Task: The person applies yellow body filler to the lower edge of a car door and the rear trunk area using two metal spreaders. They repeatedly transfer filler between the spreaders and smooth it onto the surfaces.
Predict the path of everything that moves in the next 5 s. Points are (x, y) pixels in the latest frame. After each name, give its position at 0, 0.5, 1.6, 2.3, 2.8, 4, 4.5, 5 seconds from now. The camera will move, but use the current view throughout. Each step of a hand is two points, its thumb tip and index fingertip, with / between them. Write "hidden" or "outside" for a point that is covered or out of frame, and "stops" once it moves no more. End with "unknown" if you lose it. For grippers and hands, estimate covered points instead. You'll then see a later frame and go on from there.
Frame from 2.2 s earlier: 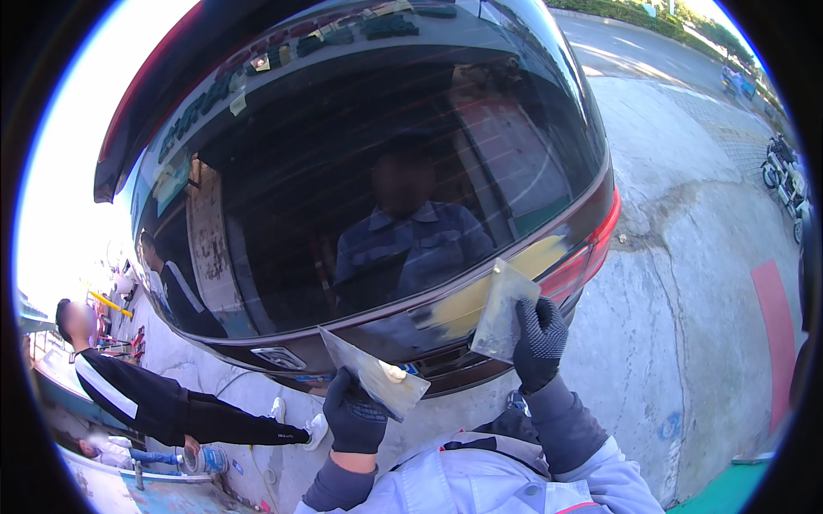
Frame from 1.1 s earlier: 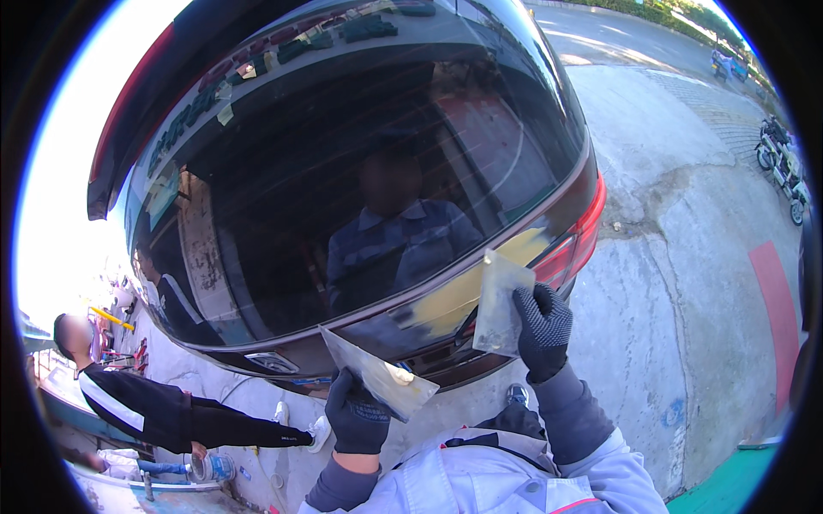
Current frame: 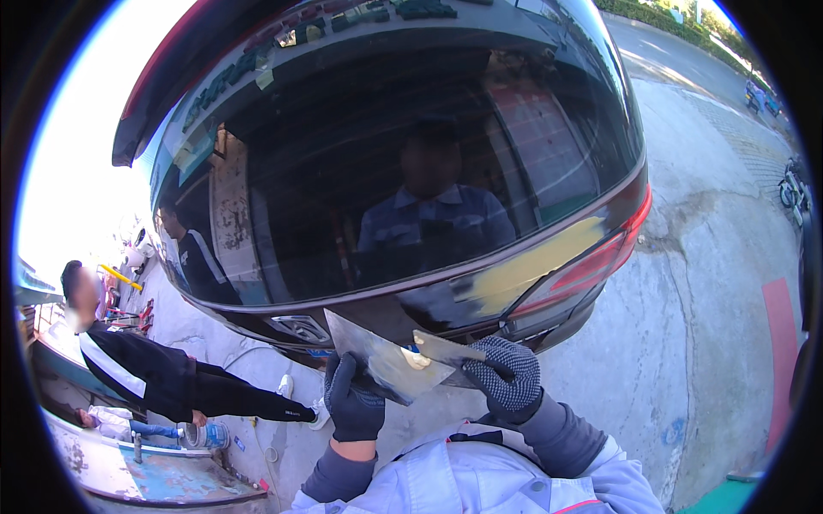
large metal spreader: (387, 360) (382, 355) (380, 350) (407, 366) (429, 360) (471, 333) (430, 393) (373, 388)
small metal spreader: (447, 350) (467, 314) (451, 374) (509, 341) (522, 361) (558, 345) (446, 361) (507, 309)
left hand: (346, 362)/(353, 352) (345, 355)/(351, 344) (345, 346)/(356, 333) (382, 359)/(376, 348) (401, 357)/(401, 349) (442, 326)/(442, 318) (399, 367)/(410, 357) (348, 365)/(360, 363)
right hand: (466, 369)/(461, 356) (481, 315)/(478, 312) (460, 388)/(455, 373) (525, 354)/(519, 344) (523, 389)/(523, 374) (571, 362)/(570, 353) (458, 375)/(446, 361) (485, 327)/(486, 313)

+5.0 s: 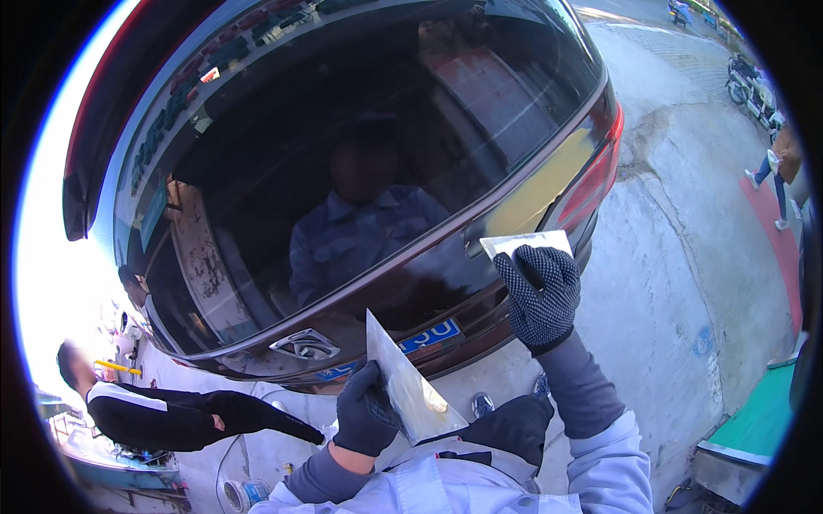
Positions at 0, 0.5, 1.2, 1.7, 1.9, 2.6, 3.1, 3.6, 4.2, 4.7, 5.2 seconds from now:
large metal spreader: (408, 385) (404, 390) (375, 346) (424, 312) (442, 297) (437, 291) (406, 288) (425, 285) (411, 292) (451, 334) (406, 365)
small metal spreader: (526, 247) (506, 243) (466, 362) (589, 219) (599, 166) (576, 142) (523, 277) (591, 150) (527, 256) (507, 355) (539, 277)
left hand: (372, 370)/(384, 363) (367, 374)/(375, 366) (349, 349)/(348, 336) (379, 310)/(396, 298) (398, 296)/(412, 281) (390, 286)/(410, 280) (385, 286)/(379, 267) (378, 283)/(394, 268) (387, 290)/(380, 272) (454, 315)/(455, 295) (379, 336)/(395, 332)
right hand: (509, 274)/(507, 258) (483, 274)/(478, 254) (475, 367)/(465, 341) (604, 216)/(597, 199) (604, 182)/(602, 166) (575, 172)/(575, 146) (549, 294)/(529, 256) (594, 174)/(598, 147) (548, 284)/(527, 250) (515, 324)/(494, 315) (553, 275)/(548, 267)

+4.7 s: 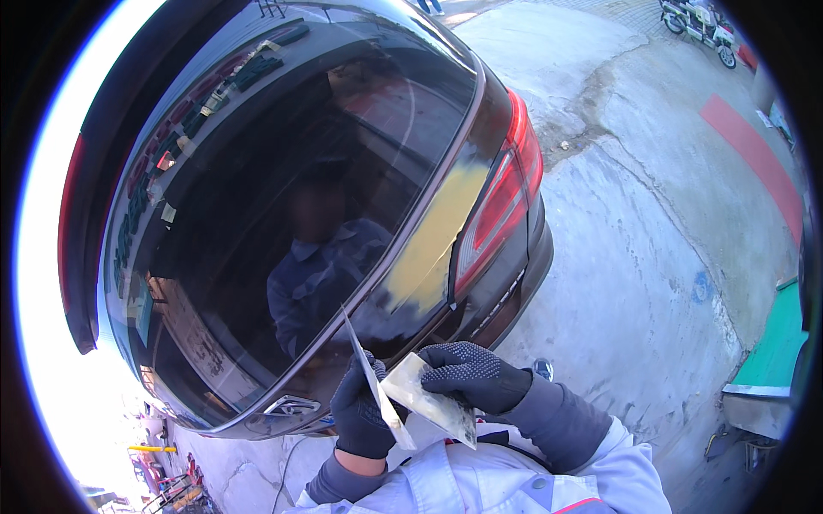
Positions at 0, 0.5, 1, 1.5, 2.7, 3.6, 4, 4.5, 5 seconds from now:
large metal spreader: (378, 388) (360, 414) (338, 374) (377, 398) (317, 382) (318, 380) (355, 382) (342, 369) (390, 391)
small metal spreader: (428, 398) (473, 304) (441, 364) (430, 386) (442, 265) (417, 293) (433, 346) (435, 381) (455, 341)
left hand: (376, 373)/(377, 355) (331, 395)/(344, 389) (307, 396)/(307, 385) (354, 414)/(353, 407) (291, 377)/(286, 367) (290, 377)/(284, 366) (318, 381)/(320, 373) (306, 380)/(308, 372) (361, 404)/(361, 397)
right hand: (427, 373)/(414, 364) (485, 300)/(481, 292) (452, 359)/(450, 348) (446, 383)/(444, 367) (434, 296)/(442, 276) (416, 312)/(424, 291) (438, 358)/(438, 335) (447, 386)/(439, 369) (481, 334)/(476, 324)

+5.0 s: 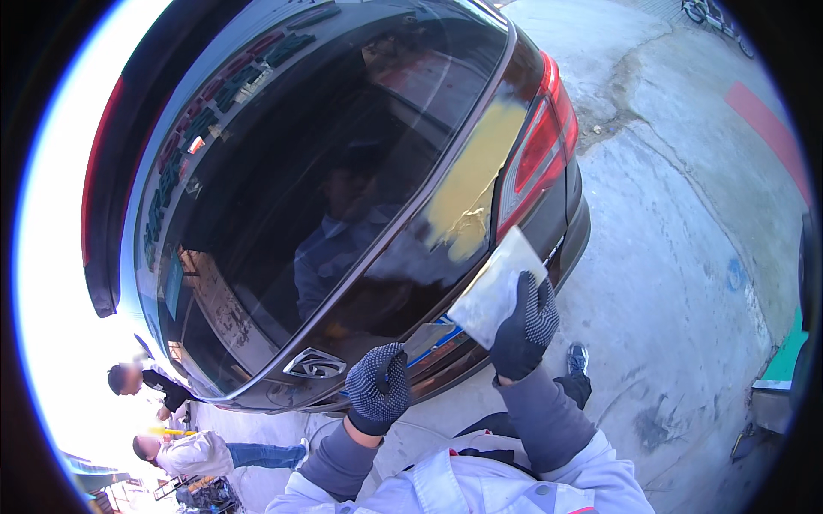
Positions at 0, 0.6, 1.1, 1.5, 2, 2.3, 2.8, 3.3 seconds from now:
large metal spreader: (424, 342) (346, 331) stops
small metal spreader: (496, 288) (499, 222) (488, 219) (499, 207) (490, 223) (496, 211) (496, 214) (489, 204)
left hand: (392, 356)/(393, 347) (307, 327)/(310, 324) (304, 327)/(307, 325) (307, 332)/(299, 321) (304, 331)/(305, 326) (302, 331)/(300, 323) stops
right hand: (525, 279)/(519, 271) (504, 244)/(505, 232) (487, 242)/(487, 231) (495, 227)/(494, 215) (486, 241)/(487, 229) (490, 232)/(490, 216) (488, 234)/(491, 220) (480, 240)/(489, 211)

